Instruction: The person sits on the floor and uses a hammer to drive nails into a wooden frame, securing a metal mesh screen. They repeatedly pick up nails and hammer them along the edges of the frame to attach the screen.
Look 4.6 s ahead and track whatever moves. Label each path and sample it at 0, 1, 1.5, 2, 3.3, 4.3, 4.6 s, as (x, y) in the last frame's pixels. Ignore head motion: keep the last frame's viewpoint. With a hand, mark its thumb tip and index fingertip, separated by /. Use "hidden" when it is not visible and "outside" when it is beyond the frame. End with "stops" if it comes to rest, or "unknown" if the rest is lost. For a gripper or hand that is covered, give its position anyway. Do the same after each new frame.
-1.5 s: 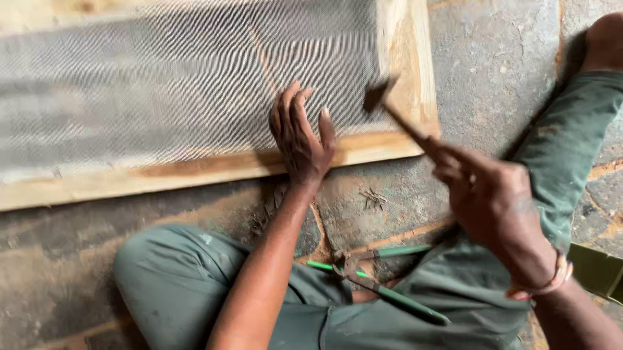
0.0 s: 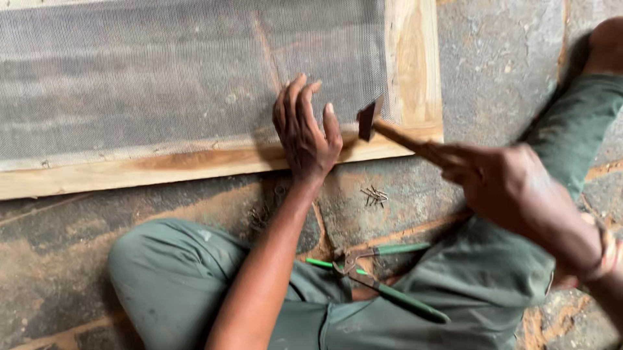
wooden-handled hammer: (428, 152) (464, 155) (468, 168) (469, 169) (469, 169) (490, 154) (363, 163)
small metal nail: hidden hidden hidden (292, 207) (294, 126) (299, 131) (302, 132)
left hand: (327, 106)/(315, 85) (310, 147)/(304, 142) (286, 218)/(293, 214) (287, 221)/(293, 220) (296, 126)/(293, 127) (299, 129)/(294, 131) (299, 129)/(294, 132)
right hand: (461, 151)/(448, 124) (455, 178)/(469, 160) (464, 175)/(475, 157) (463, 171)/(474, 159) (460, 172)/(474, 162) (468, 182)/(495, 158) (372, 189)/(372, 159)

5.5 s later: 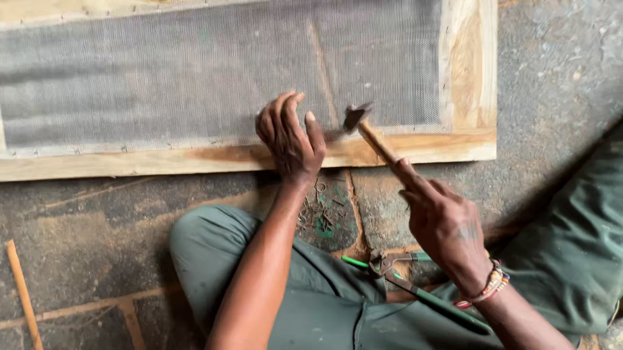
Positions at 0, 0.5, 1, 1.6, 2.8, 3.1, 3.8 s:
wooden-handled hammer: (399, 167) (397, 159) (406, 149) (410, 166) (396, 168) (399, 173) (534, 159)
wooden frame with mesh screen: (234, 76) (234, 76) (234, 76) (234, 76) (234, 76) (234, 76) (196, 79)
left hand: (310, 113)/(300, 96) (306, 112)/(295, 95) (305, 114)/(295, 96) (306, 113)/(297, 96) (301, 115)/(295, 97) (302, 114)/(293, 96) (400, 75)/(383, 29)
right hand: (409, 196)/(404, 162) (418, 178)/(413, 155) (420, 174)/(425, 146) (420, 188)/(418, 156) (420, 186)/(416, 165) (422, 183)/(412, 168) (514, 163)/(537, 155)

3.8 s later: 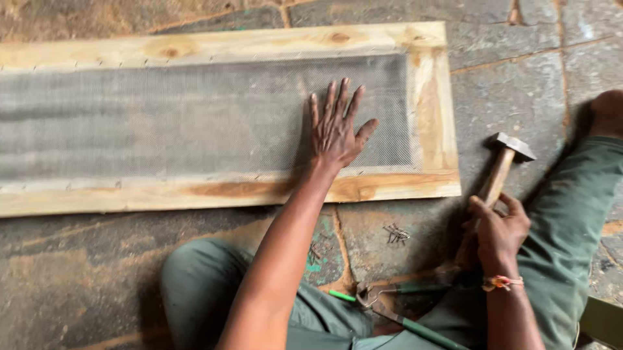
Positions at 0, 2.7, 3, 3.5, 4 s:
wooden frame with mesh screen: (190, 122) (268, 145) (264, 141) stops
small metal nail: hidden hidden hidden (319, 254) (341, 239)
left hand: (375, 124)/(359, 87) (89, 219)/(48, 227) (258, 176)/(219, 154) (259, 175)/(235, 156) (335, 234)/(337, 230)
right hand: (475, 198)/(493, 191) (374, 255)/(362, 243) (332, 273)/(319, 260) (318, 269)/(316, 258) (342, 250)/(342, 242)

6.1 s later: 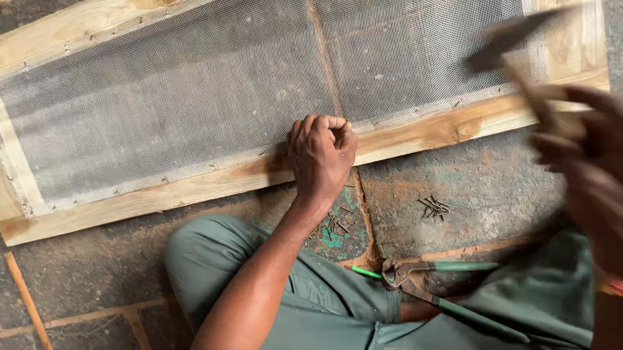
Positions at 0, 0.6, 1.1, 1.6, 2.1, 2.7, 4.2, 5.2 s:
wooden-handled hammer: (550, 117) (456, 101) (439, 155) (431, 173) (429, 165) (432, 150) (430, 169) (581, 188)
small metal nail: (349, 125) (345, 124) (345, 130) (348, 131) (386, 101) stops
left hand: (347, 128)/(339, 134) (347, 129)/(338, 132) (347, 132)/(340, 132) (348, 132)/(339, 131) (291, 114)/(272, 101) (295, 113)/(274, 98) (294, 110)/(278, 99) (7, 201)/outside
right hand: (540, 136)/(548, 116) (417, 108)/(402, 85) (415, 147)/(408, 128) (416, 165)/(411, 145) (414, 171)/(414, 150) (415, 161)/(424, 133) (416, 166)/(407, 149) (567, 192)/(574, 186)

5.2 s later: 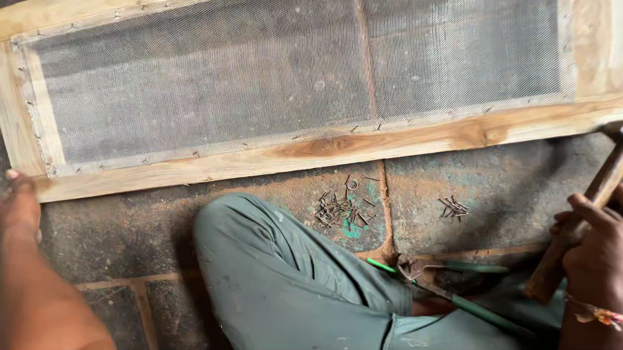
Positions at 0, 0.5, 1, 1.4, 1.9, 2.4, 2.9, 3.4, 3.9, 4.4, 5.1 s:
wooden-handled hammer: (589, 204) (574, 218) (572, 208) (564, 219) (564, 219) (564, 219) (564, 219) (561, 214) (578, 218) (530, 94) (507, 54)
wooden frame with mesh screen: (307, 73) (343, 64) (359, 53) stops
small metal nail: hidden hidden hidden hidden (342, 216) (361, 205) (333, 155) (378, 95) (386, 99) stops
left hand: (34, 158)/(18, 174) (60, 178)/(51, 182) (229, 172)/(222, 161) (324, 165)/(316, 161) (328, 164)/(319, 159) (354, 203)/(355, 193) (335, 157)/(337, 152) (374, 97)/(373, 97) (383, 99)/(376, 102) (390, 105)/(380, 107) (391, 105)/(376, 108)
right hand: (575, 208)/(581, 203) (573, 209)/(570, 205) (553, 192)/(562, 190) (362, 227)/(359, 218) (346, 230)/(342, 218) (365, 209)/(365, 207) (461, 198)/(468, 182) (550, 194)/(583, 187) (573, 199)/(579, 191) (487, 110)/(489, 72) (461, 72)/(447, 46)

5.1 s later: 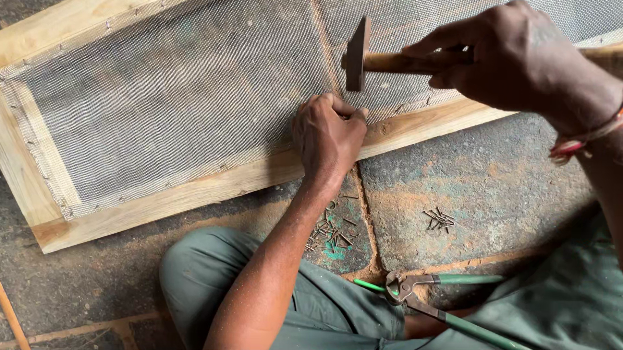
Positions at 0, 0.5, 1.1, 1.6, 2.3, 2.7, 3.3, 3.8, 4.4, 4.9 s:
wooden-handled hammer: (477, 61) (498, 81) (482, 138) (473, 140) (471, 148) (471, 153) (472, 129) (488, 105) (494, 133) (447, 173)
left hand: (364, 114)/(349, 119) (362, 114)/(357, 111) (359, 113)/(353, 114) (359, 114)/(355, 116) (317, 103)/(302, 85) (317, 101)/(297, 83) (320, 100)/(301, 80) stops
right hand: (433, 76)/(415, 49) (461, 93)/(454, 59) (439, 123)/(437, 94) (447, 130)/(433, 109) (452, 133)/(453, 108) (437, 138)/(432, 107) (455, 120)/(436, 90) (459, 78)/(441, 69) (451, 106)/(431, 91) (439, 153)/(428, 133)

